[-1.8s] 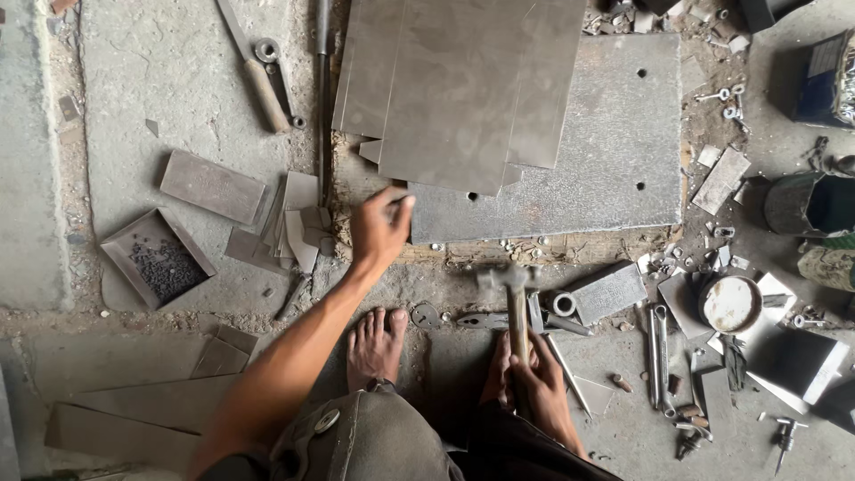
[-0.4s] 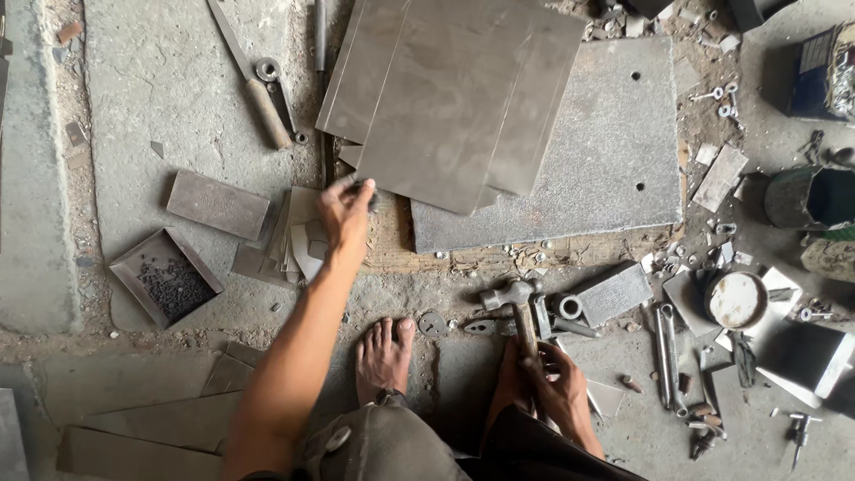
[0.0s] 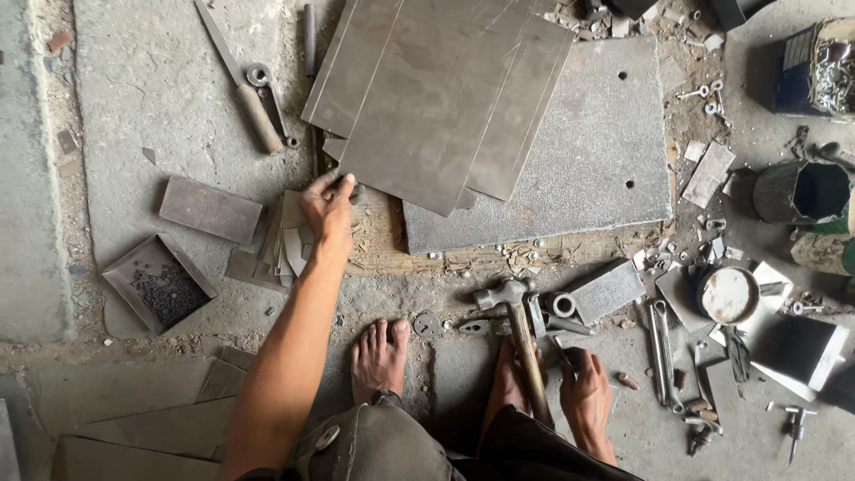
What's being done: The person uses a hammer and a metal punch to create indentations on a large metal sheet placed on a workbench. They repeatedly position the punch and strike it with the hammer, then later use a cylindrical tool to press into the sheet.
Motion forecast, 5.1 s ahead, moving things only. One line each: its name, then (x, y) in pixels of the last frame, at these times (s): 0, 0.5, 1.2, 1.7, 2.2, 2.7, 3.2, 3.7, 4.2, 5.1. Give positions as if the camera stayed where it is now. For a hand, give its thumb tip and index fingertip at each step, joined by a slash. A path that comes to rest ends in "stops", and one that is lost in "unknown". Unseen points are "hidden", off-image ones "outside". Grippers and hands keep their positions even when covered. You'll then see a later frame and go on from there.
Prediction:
ball-peen hammer with wooden handle: (522, 337) (522, 337) (517, 341) (766, 351) (830, 372) (851, 463) (580, 284) (563, 271) (544, 263) (526, 251)
slim steel punch: (566, 361) (447, 260) (402, 188) (497, 194) (488, 200) (488, 207) (455, 214) (445, 164) (452, 173) (462, 184)
left hand: (350, 178)/(344, 171) (465, 259)/(464, 238) (396, 178)/(359, 171) (487, 196)/(501, 186) (481, 203)/(490, 197) (483, 203)/(487, 200) (457, 210)/(461, 200) (458, 166)/(455, 162) (469, 178)/(462, 172) (470, 181)/(465, 178)
right hand: (568, 361)/(572, 358) (558, 324)/(558, 308) (522, 385)/(518, 354) (650, 384)/(658, 349) (698, 379)/(666, 352) (712, 424)/(704, 372) (568, 335)/(594, 292) (550, 302)/(577, 268) (531, 286)/(544, 255) (527, 284)/(542, 261)

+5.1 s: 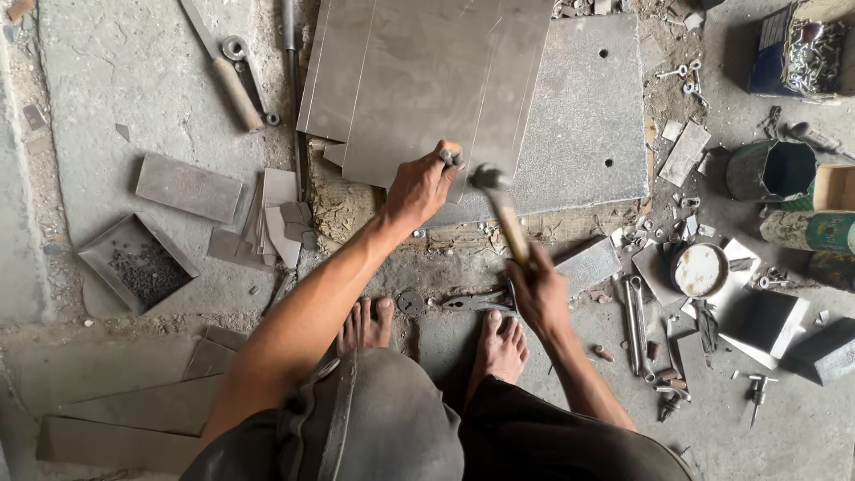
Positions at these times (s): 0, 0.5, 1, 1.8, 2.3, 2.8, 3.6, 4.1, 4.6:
ball-peen hammer with wooden handle: (512, 230) (534, 262) (535, 258) (539, 260) (543, 271) (749, 324) (556, 218) (671, 250) (565, 240)
slim steel punch: (450, 160) (299, 118) (368, 143) (375, 150) (388, 163) (470, 157) (463, 179) (462, 184) (424, 164)
left hand: (457, 161)/(452, 157) (308, 129)/(294, 129) (385, 158)/(365, 151) (390, 163)/(373, 160) (396, 156)/(371, 137) (463, 163)/(462, 160) (459, 175)/(470, 175) (450, 181)/(463, 179) (436, 176)/(448, 171)
right hand: (514, 262)/(528, 239) (526, 292)/(540, 276) (528, 291)/(539, 279) (530, 293)/(541, 282) (532, 298)/(545, 280) (653, 347)/(648, 338) (577, 289)/(588, 252) (619, 316)/(617, 284) (566, 297)/(581, 255)

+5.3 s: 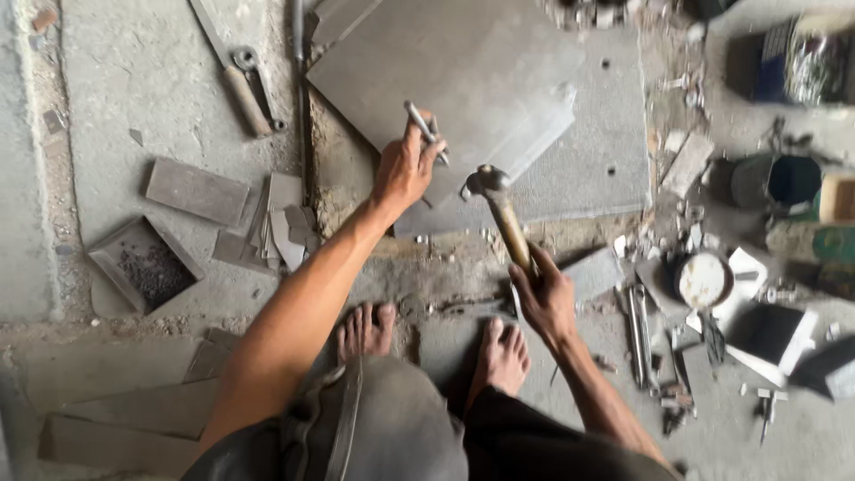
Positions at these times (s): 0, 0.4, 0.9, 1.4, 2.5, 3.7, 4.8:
ball-peen hammer with wooden handle: (510, 230) (512, 228) (516, 230) (517, 233) (548, 279) (486, 229) (536, 237)
slim steel punch: (426, 131) (434, 130) (432, 136) (431, 137) (374, 151) (368, 152) (359, 164)
stack of large notched metal sheets: (444, 91) (444, 91) (444, 91) (444, 91) (438, 83) (422, 78) (422, 80)
left hand: (439, 139)/(431, 120) (444, 140)/(439, 124) (441, 144)/(438, 126) (439, 144)/(438, 133) (387, 152)/(332, 101) (391, 165)/(347, 156) (385, 175)/(357, 171)
right hand: (514, 260)/(529, 236) (520, 268)/(533, 247) (519, 258)/(534, 236) (517, 270)/(533, 244) (539, 306)/(548, 290) (486, 259)/(502, 235) (526, 273)/(545, 254)

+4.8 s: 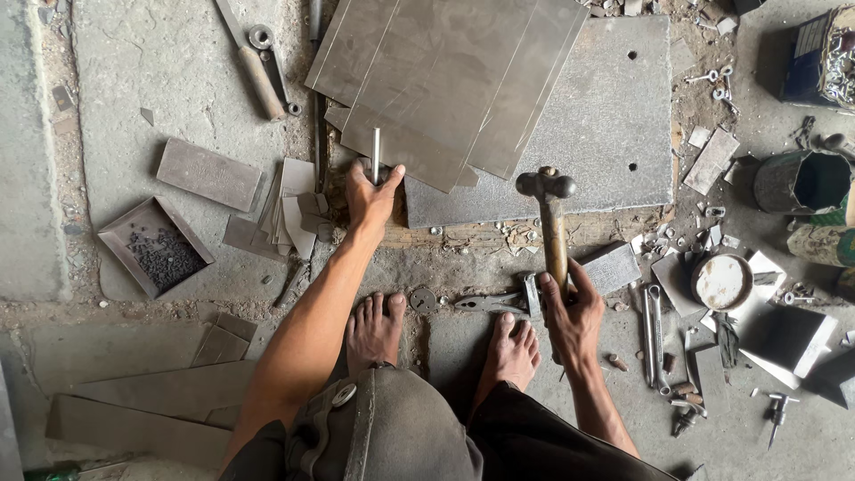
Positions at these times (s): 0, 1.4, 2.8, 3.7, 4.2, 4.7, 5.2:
ball-peen hammer with wooden handle: (554, 240) (580, 231) (604, 275) (538, 239) (523, 227) (533, 225) (531, 233)
slim steel punch: (375, 156) (499, 178) (493, 212) (454, 145) stops
left hand: (401, 169)/(372, 163) (488, 173)/(515, 159) (499, 209)/(517, 208) (465, 148)/(461, 141) (461, 153)/(459, 144) (468, 157)/(463, 150) (458, 154)/(453, 147)
right hand: (543, 277)/(562, 257) (609, 306)/(618, 302) (592, 323)/(607, 296) (535, 271)/(548, 245) (531, 263)/(545, 240) (535, 269)/(545, 251) (534, 268)/(546, 250)

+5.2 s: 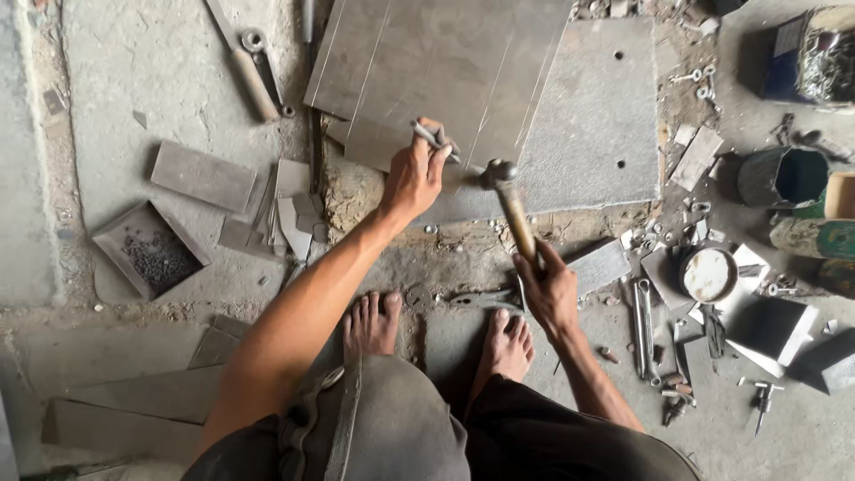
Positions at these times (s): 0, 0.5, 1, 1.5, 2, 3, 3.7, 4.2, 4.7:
ball-peen hammer with wooden handle: (517, 224) (528, 242) (540, 261) (535, 263) (536, 264) (622, 238) (727, 255) (661, 256) (573, 220)
slim steel punch: (434, 140) (391, 114) (337, 130) (379, 134) (360, 138) (485, 175) (482, 180) (478, 177) (462, 152)
left hand: (444, 147)/(439, 141) (409, 127)/(400, 113) (347, 136)/(325, 131) (397, 151)/(370, 139) (379, 145)/(368, 145) (482, 169)/(494, 164) (475, 178)/(479, 182) (470, 176)/(476, 173) (469, 161)/(473, 158)
right hand: (520, 259)/(532, 242) (523, 275)/(534, 273) (535, 293)/(542, 295) (530, 295)/(538, 291) (529, 295)/(540, 289) (601, 293)/(606, 307) (663, 314)/(662, 293) (600, 293)/(602, 286) (579, 283)/(592, 256)

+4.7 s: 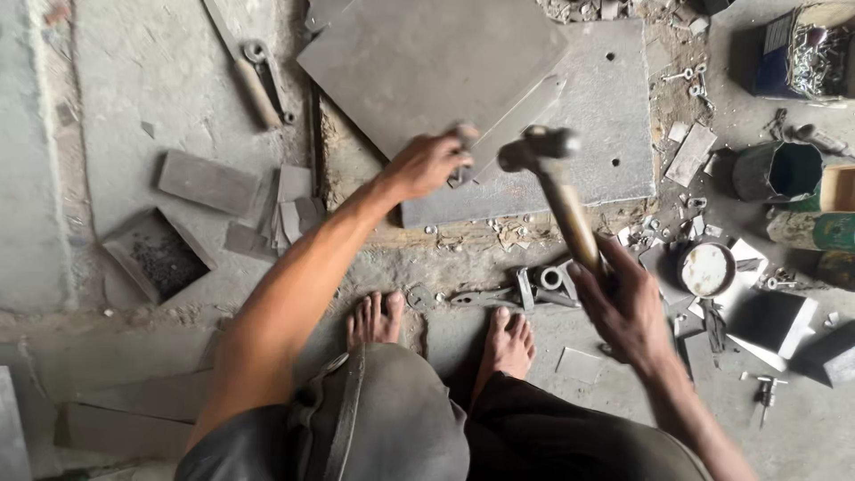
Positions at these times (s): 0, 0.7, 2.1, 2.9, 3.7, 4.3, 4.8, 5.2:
ball-peen hammer with wooden handle: (568, 211) (510, 219) (526, 211) (546, 264) (551, 304) (551, 317) stops
slim steel punch: (461, 151) (434, 133) (435, 133) (382, 152) (373, 141) (383, 142) (203, 164) (298, 188)
stack of large notched metal sheets: (433, 75) (433, 75) (433, 75) (439, 81) (457, 73) (501, 57) (390, 72) (385, 88)
left hand: (467, 160)/(471, 157) (443, 137)/(437, 130) (446, 138)/(439, 131) (410, 161)/(362, 147) (399, 158)/(363, 139) (408, 158)/(393, 139) (224, 155)/(234, 150) (319, 191)/(311, 203)
right hand: (576, 272)/(588, 246) (517, 254)/(527, 237) (522, 248)/(533, 236) (536, 294)/(535, 290) (541, 267)/(560, 248) (547, 162)/(584, 135) (505, 190)/(493, 163) (503, 173)/(491, 140)

